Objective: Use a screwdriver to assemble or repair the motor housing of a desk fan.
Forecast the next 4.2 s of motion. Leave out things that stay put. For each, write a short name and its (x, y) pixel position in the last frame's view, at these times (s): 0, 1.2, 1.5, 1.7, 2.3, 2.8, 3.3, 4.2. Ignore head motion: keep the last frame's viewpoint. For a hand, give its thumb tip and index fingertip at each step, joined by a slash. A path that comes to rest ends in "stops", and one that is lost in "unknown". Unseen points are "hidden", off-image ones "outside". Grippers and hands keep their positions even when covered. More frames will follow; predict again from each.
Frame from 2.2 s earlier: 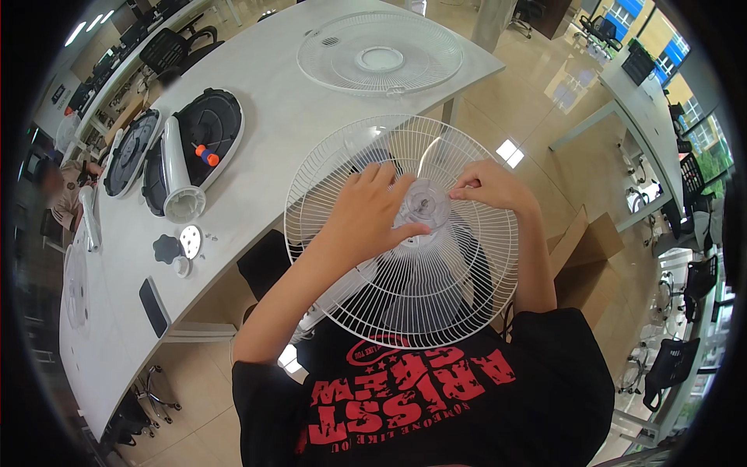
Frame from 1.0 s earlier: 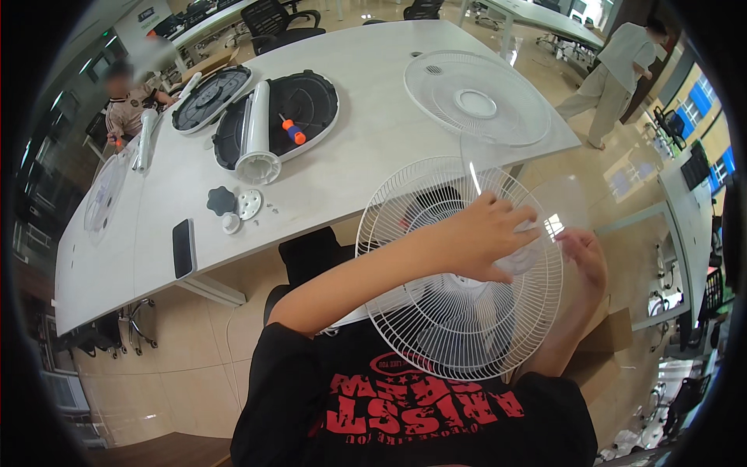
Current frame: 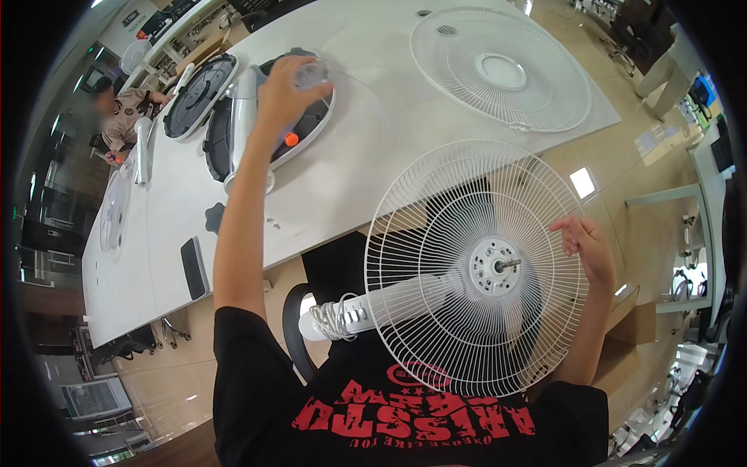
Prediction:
clear plastic fan blade: (310, 77) (272, 88) stops
white rear fan grille: (484, 266) (497, 279) (498, 286) (498, 286) (496, 283) (498, 287) (501, 295) (506, 302)
white plastic grille lock nut: (498, 266) (498, 266) (498, 266) (498, 266) (505, 277) (506, 282) (511, 292) (514, 301)
white fan motor housing with neck and cord: (403, 301) (414, 295) (413, 294) (411, 293) (410, 290) (410, 291) (415, 289) (420, 289)
left hand: (331, 85)/(314, 61) (319, 59)/(305, 38) (476, 223)/(490, 197) (485, 284)/(509, 256) (487, 292)/(509, 266) (496, 300)/(504, 268) (495, 305)/(512, 280) (491, 312)/(517, 288)
right hand: (571, 213)/(552, 230) (540, 252)/(532, 255) (533, 265)/(527, 261) (529, 276)/(526, 268) (509, 301)/(518, 274) (509, 305)/(521, 275) (521, 304)/(529, 288) (519, 322)/(539, 304)

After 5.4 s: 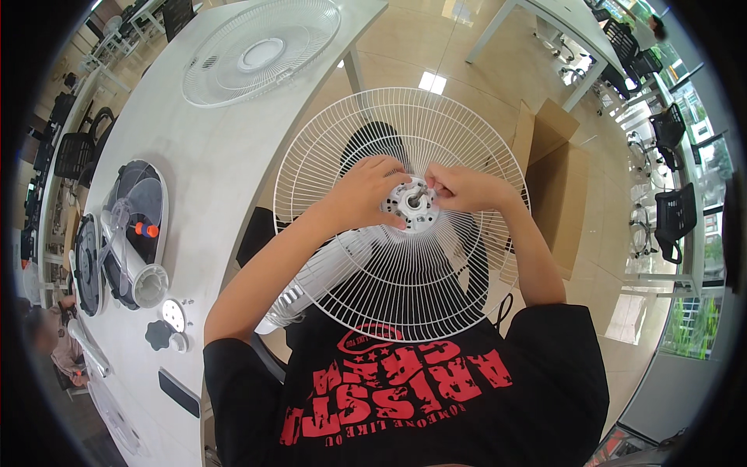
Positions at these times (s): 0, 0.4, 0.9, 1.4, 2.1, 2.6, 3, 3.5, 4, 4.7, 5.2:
white rear fan grille: (407, 210) (411, 216) (419, 218) (428, 221) stops
white plastic grille lock nut: (413, 202) (417, 209) (425, 213) (435, 217) stops
left hand: (397, 227)/(408, 182) (400, 232)/(413, 190) (406, 233)/(422, 193) (416, 237)/(432, 201) (414, 234)/(425, 200) (417, 235)/(428, 199) (417, 235)/(423, 201) (416, 234)/(420, 202) (411, 234)/(428, 198) (417, 234)/(434, 198) (423, 238)/(436, 201)
right hand: (432, 211)/(434, 186) (437, 217)/(439, 192) (430, 238)/(441, 199) unknown

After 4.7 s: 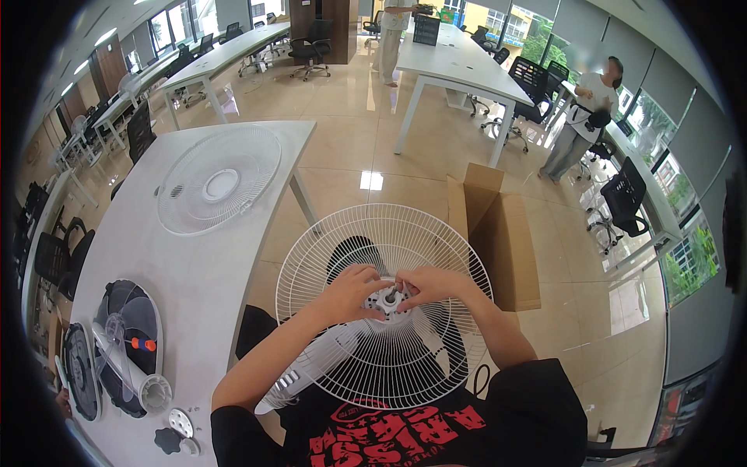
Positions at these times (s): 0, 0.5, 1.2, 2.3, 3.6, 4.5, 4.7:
white rear fan grille: (386, 304) (386, 303) (389, 303) (378, 297) (349, 298) (356, 298) (355, 298)
white plastic grille lock nut: (390, 298) (390, 299) (394, 276) (160, 337) (183, 425) stops
white fan motor housing with neck and cord: (327, 351) (327, 352) (329, 350) (310, 367) (311, 368) (319, 358) (319, 360)
left hand: (382, 318)/(387, 285) (388, 319)/(389, 286) (392, 296)/(394, 254) (164, 341)/(149, 339) (184, 411)/(165, 411) (293, 314)/(278, 286) (271, 317)/(241, 294)
right hand: (399, 312)/(403, 289) (406, 319)/(403, 292) (398, 309)/(403, 287) (395, 295)/(380, 279) (368, 296)/(351, 279) (375, 284)/(369, 266) (391, 241)/(391, 225)

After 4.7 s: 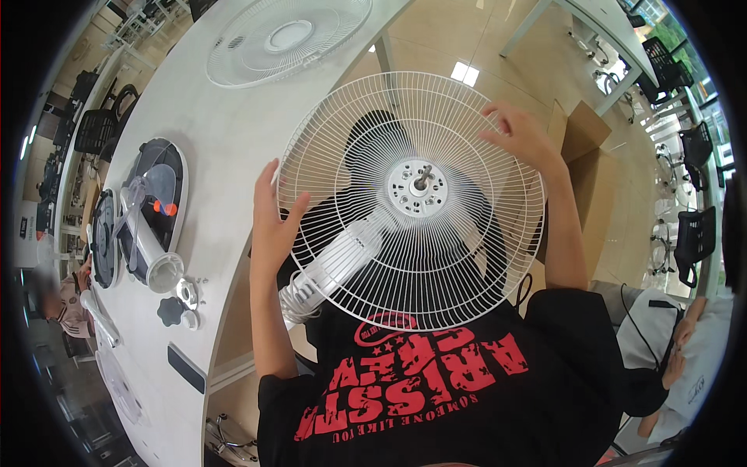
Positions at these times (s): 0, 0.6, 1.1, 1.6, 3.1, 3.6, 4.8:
white rear fan grille: (414, 196) (415, 196) (419, 188) (421, 146) (286, 38) (286, 30) (286, 30)
white fan motor housing with neck and cord: (347, 253) (347, 253) (347, 253) (347, 253) (348, 251) (330, 267) (343, 255)
left hand: (307, 193)/(278, 160) (294, 208)/(293, 179) (284, 206)/(287, 170) (258, 187)/(264, 149) (234, 88)/(238, 86) (354, 217)/(351, 213) (186, 192)/(171, 193)
right hand: (478, 144)/(483, 125) (509, 126)/(508, 144) (523, 117)/(520, 136) (567, 70)/(528, 85) (422, 154)/(417, 158) (428, 133)/(424, 146) (417, 141)/(414, 148)

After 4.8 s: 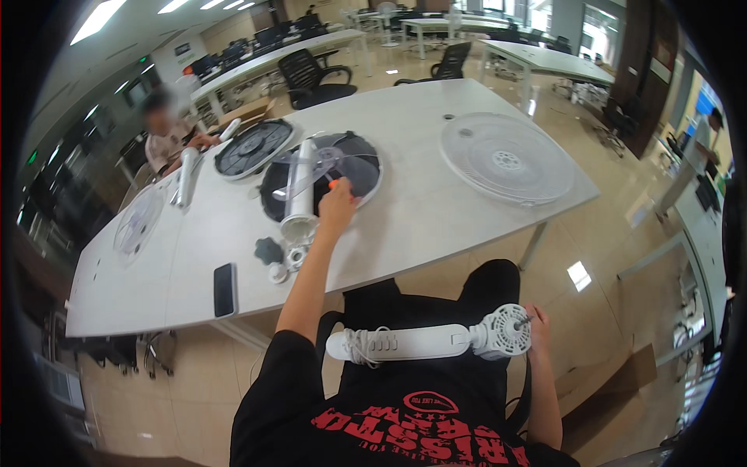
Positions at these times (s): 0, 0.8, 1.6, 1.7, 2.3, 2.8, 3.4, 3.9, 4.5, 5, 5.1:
white fan motor housing with neck and cord: (432, 341) (440, 343) (497, 357) (497, 357) (461, 349) (465, 351) (466, 350) (461, 357) stops
orange and blue screwdriver: (336, 187) (318, 206) (476, 356) (499, 354) (586, 358) (579, 359) (575, 355) (558, 339) stops
left hand: (352, 200)/(342, 189) (306, 209)/(303, 192) (479, 376)/(492, 355) (484, 367)/(498, 336) (496, 371)/(516, 333) (500, 375)/(521, 341) stops
right hand: (526, 304)/(520, 307) (529, 299)/(511, 309) (464, 363)/(482, 343) (481, 355)/(498, 340) (575, 350)/(576, 348) (577, 349)/(570, 358) (568, 346)/(563, 359) (546, 339)/(550, 340) (552, 331)/(566, 337) stops

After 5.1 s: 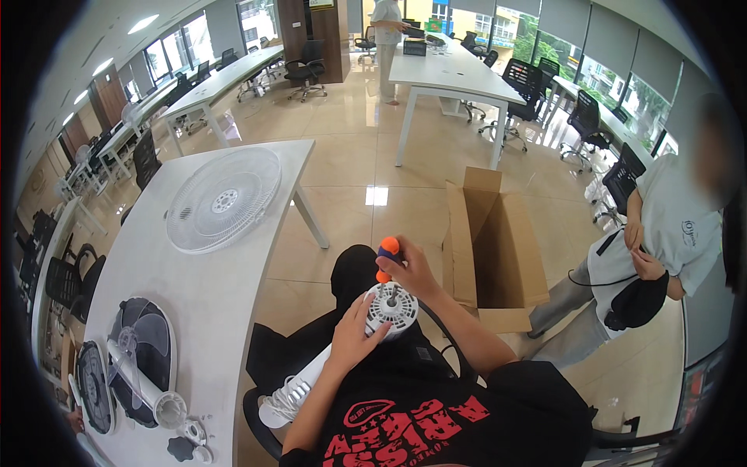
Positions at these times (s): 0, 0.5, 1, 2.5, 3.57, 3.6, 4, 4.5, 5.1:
orange and blue screwdriver: (386, 258) (389, 257) (383, 259) (396, 261) (405, 258) stops
right hand: (375, 259)/(384, 252) (378, 260)/(383, 252) (374, 264)/(372, 251) (393, 249)/(396, 247) (402, 248)/(410, 239) (403, 247)/(411, 238) (407, 246)/(405, 238) (409, 244)/(409, 236) (402, 249)/(407, 241)

